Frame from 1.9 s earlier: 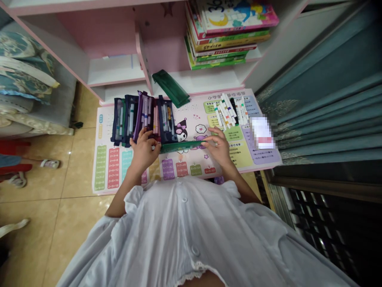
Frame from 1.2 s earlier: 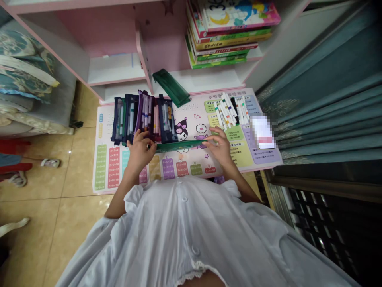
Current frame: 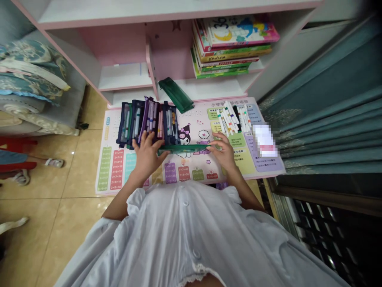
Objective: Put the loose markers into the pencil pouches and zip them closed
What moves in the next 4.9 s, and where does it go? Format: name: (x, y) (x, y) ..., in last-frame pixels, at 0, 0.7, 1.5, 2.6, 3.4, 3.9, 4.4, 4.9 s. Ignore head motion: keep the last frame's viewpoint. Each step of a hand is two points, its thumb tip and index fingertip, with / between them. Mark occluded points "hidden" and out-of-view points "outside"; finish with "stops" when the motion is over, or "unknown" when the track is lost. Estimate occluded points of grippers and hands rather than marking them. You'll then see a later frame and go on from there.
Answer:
green mesh pouch with colored markers: (184, 148) (187, 149) (161, 123) (167, 125) stops
green mesh zipper pouch: (177, 95) (177, 95) (177, 95) (174, 93) (187, 127) (188, 152) (188, 152) (191, 151)
left hand: (167, 151)/(164, 143) (175, 151)/(175, 156) (156, 125)/(156, 129) (161, 129)/(158, 126) (161, 137)/(149, 123) (166, 160)/(165, 157) stops
right hand: (207, 146)/(208, 146) (204, 133)/(203, 131) (198, 136)/(197, 134) (183, 109)/(184, 111) (224, 124)/(218, 125) (218, 144)/(214, 146) (209, 147)/(208, 145) (166, 162)/(167, 161)

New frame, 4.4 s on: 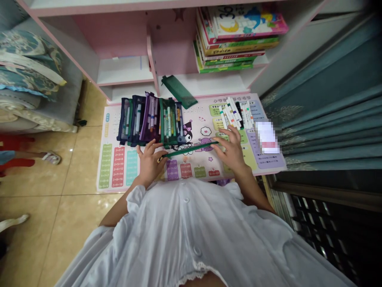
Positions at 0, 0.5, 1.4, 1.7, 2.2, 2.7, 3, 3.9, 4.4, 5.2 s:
right hand: (211, 144)/(210, 142) (168, 159)/(168, 158) (172, 154)/(173, 158) (174, 154)/(174, 159) (177, 155)/(177, 158) (181, 153)/(181, 157) (183, 152)/(183, 156) (192, 149)/(192, 153) (196, 149)/(196, 152) (202, 147)/(202, 151)

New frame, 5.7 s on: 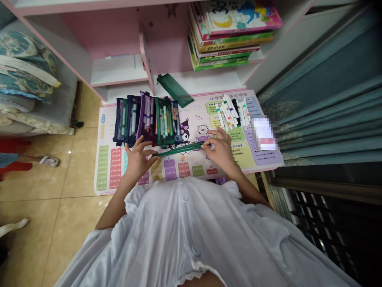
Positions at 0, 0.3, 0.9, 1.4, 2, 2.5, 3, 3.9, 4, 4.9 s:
green mesh zipper pouch: (183, 149) (182, 148) (182, 148) (184, 146) (192, 138) (187, 146) (189, 147) stops
white marker with green band: hidden hidden hidden hidden hidden hidden hidden (209, 117) (203, 124) (185, 147)
left hand: (157, 156)/(157, 155) (157, 155)/(157, 155) (157, 155)/(157, 155) (160, 156)/(159, 156) (179, 160)/(177, 162) (181, 147)/(178, 151) stops
right hand: (203, 145)/(203, 148) (206, 145)/(206, 147) (210, 142)/(211, 145) (212, 137)/(213, 140) (192, 143)/(192, 149) (193, 147)/(195, 153) (203, 133)/(204, 134) (209, 129)/(210, 133) (204, 136)/(206, 140) (202, 133)/(202, 136)

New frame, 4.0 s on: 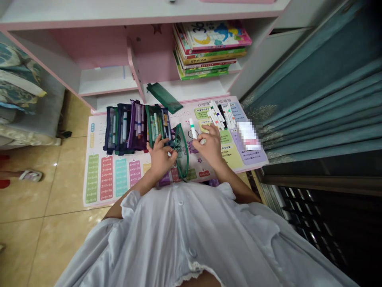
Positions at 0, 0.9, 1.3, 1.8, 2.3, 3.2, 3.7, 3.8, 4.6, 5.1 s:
white marker with green band: (193, 129) (177, 152) (177, 152) (177, 152) (177, 152) (177, 152) (177, 152) (177, 152) hidden hidden
white marker with yellow band: hidden hidden (212, 119) (211, 119) (183, 143) hidden hidden hidden hidden hidden
white marker with orange band: hidden hidden hidden hidden hidden hidden (213, 118) (213, 118) (180, 151) (179, 155)
right hand: (195, 140)/(196, 144) (192, 138)/(193, 140) (212, 129)/(213, 129) (211, 130)/(212, 130) (187, 153)/(189, 158) (200, 134)/(199, 137) (216, 129)/(217, 129) (215, 130)/(215, 130) (184, 159)/(185, 161) (188, 143)/(189, 143)

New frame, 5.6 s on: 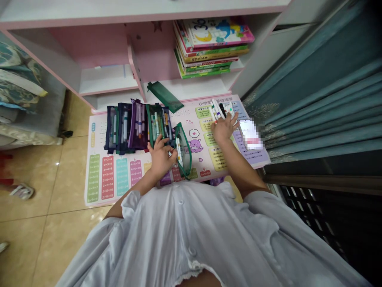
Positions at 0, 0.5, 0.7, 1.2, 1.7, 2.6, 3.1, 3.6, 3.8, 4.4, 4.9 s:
white marker with pale pink band: (213, 114) (204, 121) (194, 132) (181, 146) (180, 148) hidden hidden hidden hidden hidden hidden
white marker with purple band: hidden hidden (219, 113) (219, 113) (219, 113) (218, 111) (215, 111) (189, 144) (184, 150) (180, 148) (180, 151)
right hand: (215, 124)/(216, 123) (206, 132)/(206, 135) (198, 143)/(198, 146) (186, 156)/(187, 158) (182, 156)/(185, 157) (220, 120)/(223, 118) (218, 123)/(218, 124) (196, 158)/(199, 163) (188, 160)/(191, 164) (182, 158)/(185, 159) (208, 125)/(209, 126)

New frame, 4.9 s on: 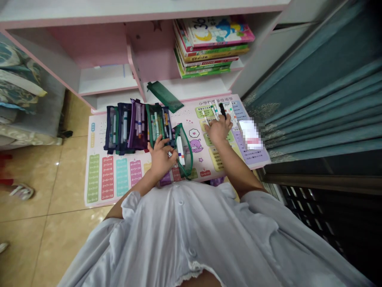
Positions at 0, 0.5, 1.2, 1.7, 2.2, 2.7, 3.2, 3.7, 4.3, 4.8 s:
white marker with light green band: (205, 118) (201, 121) (180, 147) hidden hidden hidden hidden hidden hidden hidden
white marker with teal band: hidden (214, 113) (214, 113) (214, 113) (215, 113) (214, 113) (202, 130) (182, 148) hidden hidden
right hand: (208, 125)/(209, 126) (203, 129)/(203, 133) (183, 154)/(184, 156) (197, 134)/(197, 136) (216, 120)/(217, 118) (217, 120)/(218, 118) (207, 142)/(207, 144) (186, 154)/(187, 157) (193, 136)/(187, 130) (186, 128)/(178, 126)

